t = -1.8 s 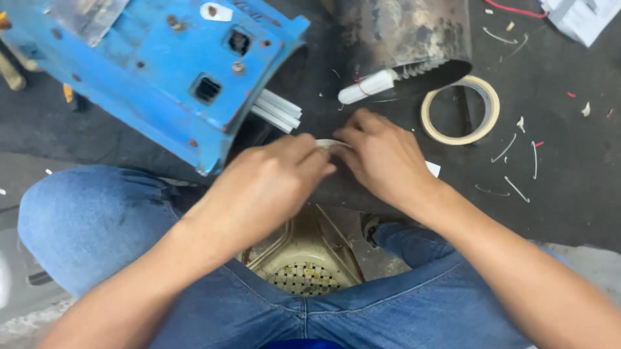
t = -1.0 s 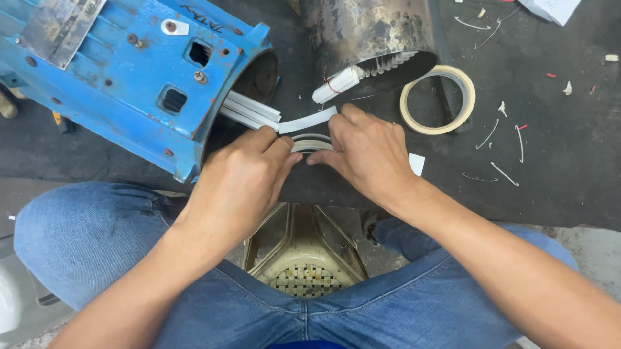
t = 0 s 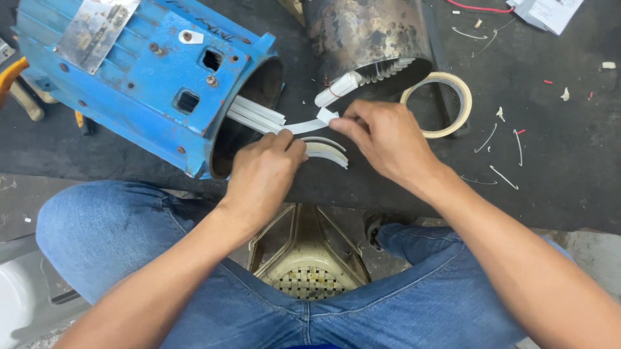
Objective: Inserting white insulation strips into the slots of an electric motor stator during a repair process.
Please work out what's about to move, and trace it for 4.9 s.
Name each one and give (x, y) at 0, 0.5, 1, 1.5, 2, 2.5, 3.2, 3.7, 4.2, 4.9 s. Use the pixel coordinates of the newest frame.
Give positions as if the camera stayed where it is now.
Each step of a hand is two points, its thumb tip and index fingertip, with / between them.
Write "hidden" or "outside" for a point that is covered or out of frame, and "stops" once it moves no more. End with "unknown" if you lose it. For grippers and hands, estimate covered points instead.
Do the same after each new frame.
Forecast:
white insulation strip: (327, 116) (343, 132) (351, 132) (362, 134) (331, 127) (342, 148) (314, 133) (308, 146) (324, 147) (325, 162)
white insulation strip: (305, 126) (305, 126) (318, 121) (316, 120) (310, 122) (329, 140) hidden hidden hidden hidden
left hand: (303, 154)/(296, 149) (316, 165)/(296, 150) (298, 140)/(297, 136) (304, 144)/(294, 136) (304, 145)/(297, 142) (312, 157)/(310, 136) (326, 149)/(330, 137) (321, 148)/(332, 154) (315, 152)/(323, 133) (319, 165)/(325, 167)
right hand: (331, 120)/(345, 126) (360, 133)/(356, 132) (367, 132)/(366, 131) (363, 125)/(353, 119) (327, 124)/(337, 118) (354, 151)/(350, 144) (327, 126)/(333, 131) (321, 155)/(320, 136) (335, 155)/(332, 141) (331, 168)/(328, 161)

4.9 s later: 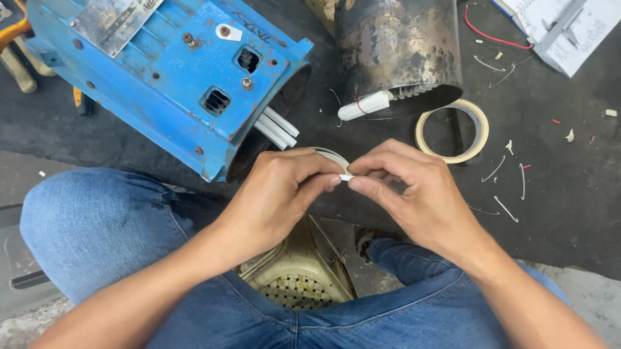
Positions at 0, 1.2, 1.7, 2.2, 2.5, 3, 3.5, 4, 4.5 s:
white insulation strip: (345, 177) (347, 189) (353, 194) (353, 193) (356, 204) (359, 200) (356, 205) (358, 192) (356, 194)
left hand: (340, 180)/(345, 182) (341, 185)/(341, 195) (352, 196)/(356, 197) (346, 191)/(346, 198) (355, 210)/(353, 212) (355, 202)/(349, 215) (357, 209)/(356, 220) (354, 200)/(355, 209) (355, 199)/(358, 212)
right hand: (351, 184)/(348, 176) (348, 191)/(352, 196) (354, 201)/(349, 196) (354, 201)/(350, 197) (356, 213)/(351, 204) (361, 208)/(354, 201) (361, 208)/(354, 207) (370, 190)/(367, 194) (362, 194)/(361, 194)

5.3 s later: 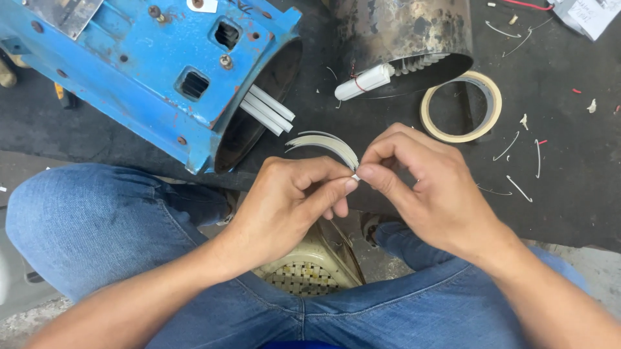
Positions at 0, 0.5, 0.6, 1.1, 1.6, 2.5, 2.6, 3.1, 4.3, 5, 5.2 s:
white insulation strip: (355, 177) (359, 170) (356, 157) (372, 159) (360, 166) (346, 172) (345, 177) (359, 175) stops
left hand: (355, 181)/(349, 207) (353, 177)/(358, 194) (347, 168)/(357, 172) (339, 152)/(352, 155) (352, 176)/(353, 156) (346, 178)/(350, 167) (346, 177)/(348, 175) (358, 180)/(360, 157) (349, 181)/(351, 172) (351, 172)/(354, 164) (351, 171)/(351, 172)
right hand: (359, 171)/(368, 174) (365, 159)/(365, 169) (392, 144)/(368, 142) (369, 169)/(368, 147) (363, 179)/(366, 155) (355, 172)/(354, 162) (354, 174)/(355, 164) (363, 174)/(367, 165) (366, 178)/(370, 174) (365, 182)/(371, 171) (367, 173)/(368, 168)

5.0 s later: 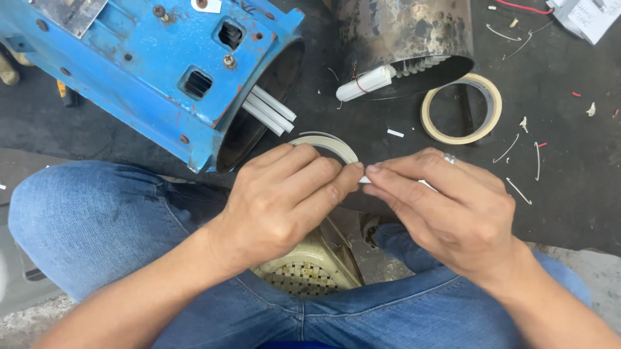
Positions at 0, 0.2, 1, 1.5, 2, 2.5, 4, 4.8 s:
white insulation strip: (365, 179) (363, 178) (360, 181) (358, 177) (332, 152) (278, 96) stops
white insulation strip: hidden hidden hidden hidden hidden hidden (345, 149) (388, 199)
left hand: (352, 173)/(354, 166) (351, 172)/(351, 173) (351, 181)/(351, 171) (355, 179)/(348, 167) (334, 160)/(317, 112) (205, 82)/(205, 69) (324, 163)/(333, 136) (350, 195)/(365, 185)
right hand: (366, 183)/(372, 172) (367, 174)/(368, 169) (365, 178)/(367, 171) (361, 184)/(365, 167) (361, 162)/(362, 148) (295, 111)/(312, 116) (363, 162)/(372, 164) (366, 197)/(353, 185)

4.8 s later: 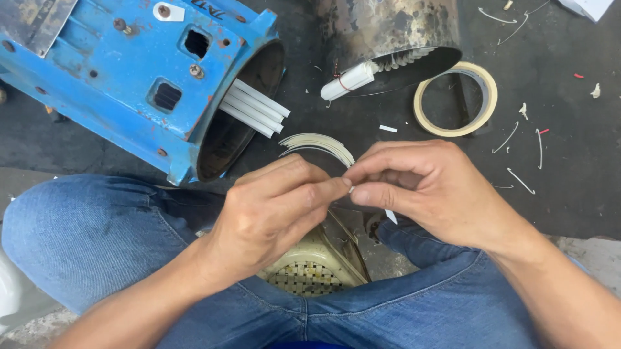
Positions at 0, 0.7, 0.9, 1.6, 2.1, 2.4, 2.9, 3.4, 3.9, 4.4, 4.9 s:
white insulation strip: (374, 199) (345, 186) (343, 185) (343, 188) (350, 193) (346, 193) (350, 195) (347, 194) (350, 197) (358, 196) (350, 194)
left hand: (331, 198)/(348, 186) (341, 187)/(344, 186) (337, 185)/(342, 193) (335, 182)/(326, 198) (344, 195)/(344, 207) (341, 191)/(334, 207) (346, 202)/(352, 207) (343, 197)/(345, 211) (349, 205)/(354, 211) (351, 206)/(361, 199) (352, 204)/(356, 208)
right hand: (352, 198)/(340, 185) (345, 192)/(342, 190) (345, 190)/(343, 190) (348, 197)/(339, 195) (355, 200)/(353, 202) (349, 196)/(354, 205) (355, 202)/(349, 197) (355, 201)/(351, 200) (355, 201)/(354, 205) (376, 196)/(369, 193) (355, 188)/(357, 196)

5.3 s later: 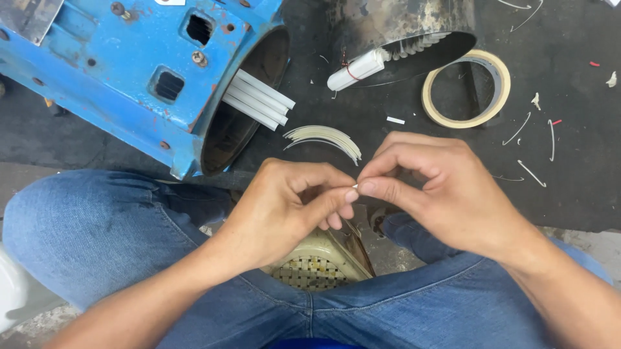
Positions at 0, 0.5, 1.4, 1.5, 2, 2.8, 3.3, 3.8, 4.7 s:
white insulation strip: (355, 187) (353, 177) (352, 167) (352, 167) (358, 145) (345, 168) (341, 171) (349, 170) (353, 174)
left hand: (358, 194)/(359, 207) (350, 182)/(352, 203) (351, 174)/(359, 182) (351, 175)/(359, 183) (343, 158)/(362, 162) (344, 178)/(351, 153) (337, 176)/(342, 165) (342, 183)/(345, 147) (351, 197)/(346, 161)
right hand: (359, 187)/(357, 188) (360, 169)/(364, 178) (360, 164)/(356, 164) (357, 157)/(358, 167) (353, 163)/(341, 141) (358, 173)/(359, 159) (347, 169)/(349, 162) (359, 173)/(366, 160) (366, 176)/(367, 169)

